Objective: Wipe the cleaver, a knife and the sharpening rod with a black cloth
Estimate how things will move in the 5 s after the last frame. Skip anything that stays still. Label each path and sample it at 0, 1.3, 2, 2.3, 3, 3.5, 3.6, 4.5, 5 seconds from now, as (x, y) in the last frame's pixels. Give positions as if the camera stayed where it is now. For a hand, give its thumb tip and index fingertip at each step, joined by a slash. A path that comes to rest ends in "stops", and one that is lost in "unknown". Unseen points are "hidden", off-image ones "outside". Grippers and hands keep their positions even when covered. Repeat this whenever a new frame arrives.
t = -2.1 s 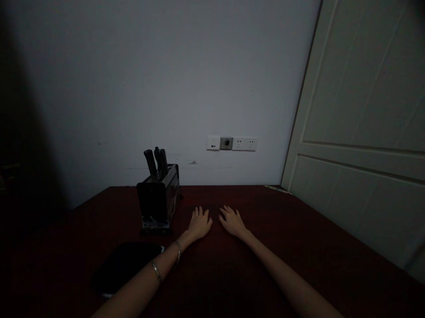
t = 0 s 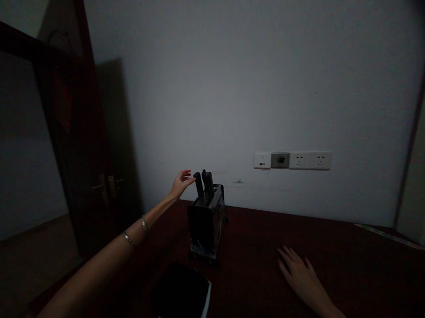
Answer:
steel cleaver with black handle: (199, 185) (200, 187) (199, 186) (199, 187) (199, 186) (199, 183) (198, 183) (192, 171) (188, 164)
left hand: (195, 178)/(191, 172) (205, 181)/(203, 181) (204, 176)/(205, 178) (204, 176)/(205, 178) (204, 176)/(204, 178) (203, 171)/(204, 172) (203, 168)/(204, 170) (195, 145)/(197, 146) (189, 128)/(191, 130)

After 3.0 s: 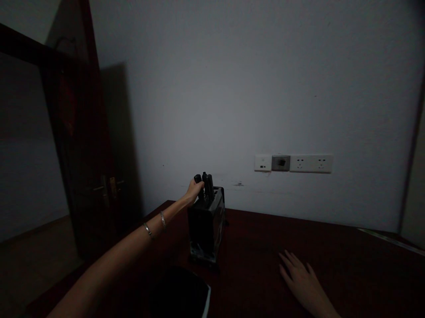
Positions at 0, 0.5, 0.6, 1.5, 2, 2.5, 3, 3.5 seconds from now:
steel cleaver with black handle: (200, 188) (199, 185) (199, 185) (193, 174) (189, 166) (186, 143) (213, 133) (256, 196)
left hand: (204, 178)/(205, 180) (203, 173)/(204, 174) (203, 171)/(204, 172) (196, 147)/(198, 149) (190, 130)/(192, 133) (188, 111)/(184, 108) (210, 88)/(205, 85) (249, 155)/(246, 148)
right hand: (282, 269)/(280, 255) (283, 270)/(280, 256) (283, 270)/(280, 256) (282, 269)/(279, 256) (286, 275)/(277, 262) (287, 275)/(278, 262) (291, 259)/(284, 253) (338, 254)/(326, 253)

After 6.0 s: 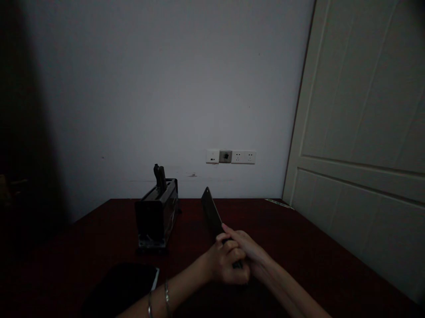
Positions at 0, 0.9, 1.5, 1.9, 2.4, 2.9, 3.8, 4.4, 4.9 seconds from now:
steel cleaver with black handle: (216, 225) (228, 224) (224, 227) (228, 229) (228, 232) (227, 235) (226, 241) (222, 243) (229, 244)
black cloth with white layer: (123, 287) (123, 287) (123, 287) (121, 299) (121, 298) (130, 281) (219, 215) (216, 214) (223, 228)
left hand: (242, 261)/(245, 263) (237, 296)/(248, 288) (159, 308)/(172, 301) outside/(145, 286) outside/(145, 290) (143, 283)/(149, 281) (228, 219)/(232, 215) (227, 220)/(224, 203) (232, 241)/(232, 220)
right hand: (220, 225)/(224, 243) (228, 221)/(229, 235) (232, 230)/(228, 242) (234, 237)/(235, 244) (234, 241)/(237, 246) (233, 242)/(236, 248) (231, 240)/(230, 253) (229, 239)/(225, 256) (232, 238)/(235, 259)

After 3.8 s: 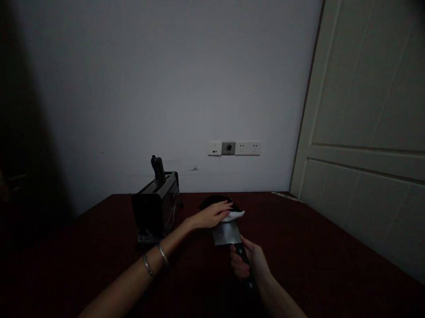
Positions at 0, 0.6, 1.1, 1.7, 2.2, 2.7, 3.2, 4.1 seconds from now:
steel cleaver with black handle: (230, 236) (226, 238) (233, 239) (234, 243) (225, 236) (232, 239) (218, 239) (219, 241)
black cloth with white layer: (221, 208) (218, 206) (226, 220) (226, 218) (219, 203) (222, 215) (212, 210) (211, 204)
left hand: (231, 212)/(236, 207) (231, 213)/(227, 196) (237, 236)/(236, 214) (238, 236)/(240, 212) (230, 211)/(229, 192) (234, 233)/(234, 208) (221, 220)/(221, 200) (217, 213)/(218, 192)
right hand: (235, 235)/(234, 249) (233, 234)/(229, 253) (236, 233)/(240, 256) (237, 239)/(233, 256) (236, 238)/(232, 256) (236, 234)/(236, 256) (228, 240)/(224, 257) (231, 241)/(228, 264)

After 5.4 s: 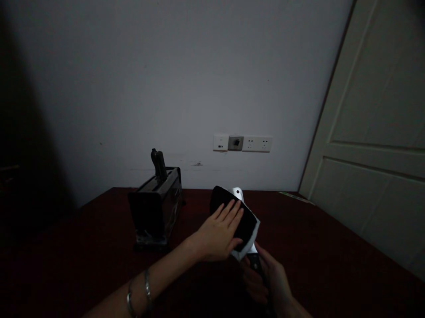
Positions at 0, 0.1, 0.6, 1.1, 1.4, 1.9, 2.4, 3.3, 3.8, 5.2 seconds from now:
steel cleaver with black handle: (247, 247) (247, 249) (235, 236) (235, 235) (236, 234) (232, 237) (234, 240) (237, 241) (237, 237) (236, 214)
black cloth with white layer: (234, 221) (234, 221) (223, 199) (197, 180) (199, 179) (204, 186) (226, 208) (225, 210) (230, 227) (233, 238)
left hand: (242, 240)/(243, 211) (243, 243)/(244, 213) (217, 205)/(225, 199) (188, 172)/(191, 167) (192, 176)/(195, 170) (204, 187)/(204, 173) (226, 226)/(239, 215) (234, 232)/(242, 214) (232, 249)/(246, 231) (233, 264)/(250, 246)
right hand: (252, 244)/(247, 266) (253, 244)/(248, 265) (250, 247)/(247, 267) (251, 246)/(248, 266) (251, 245)/(248, 264) (247, 247)/(243, 269) (246, 247)/(242, 268) (250, 248)/(245, 269) (251, 246)/(249, 272) (254, 247)/(254, 279)

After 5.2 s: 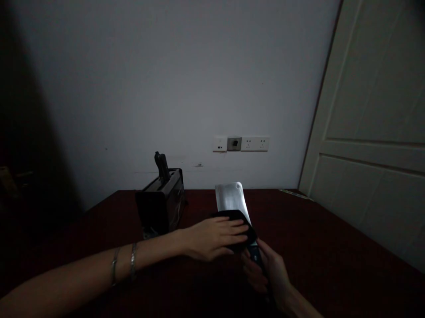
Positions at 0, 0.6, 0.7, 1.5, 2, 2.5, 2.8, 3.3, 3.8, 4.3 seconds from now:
steel cleaver with black handle: (235, 208) (238, 235) (240, 228) (239, 228) (233, 233) (238, 228) (233, 234) (234, 234) (231, 237) (230, 237)
black cloth with white layer: (232, 229) (221, 219) (225, 229) (223, 237) (211, 195) (223, 230) (213, 203) (218, 217) (218, 223) (215, 202)
left hand: (233, 252)/(248, 236) (221, 239)/(236, 226) (223, 254)/(240, 241) (220, 264)/(240, 251) (212, 208)/(222, 195) (221, 255)/(239, 238) (214, 221)/(225, 207) (220, 240)/(233, 222) (218, 245)/(233, 227) (217, 218)/(228, 204)
right hand: (252, 237)/(252, 265) (251, 240)/(248, 259) (251, 239)/(250, 259) (250, 237)/(250, 260) (248, 242)/(247, 263) (249, 238)/(247, 258) (247, 243)/(245, 264) (249, 243)/(246, 264) (246, 244)/(244, 267) (245, 246)/(244, 268)

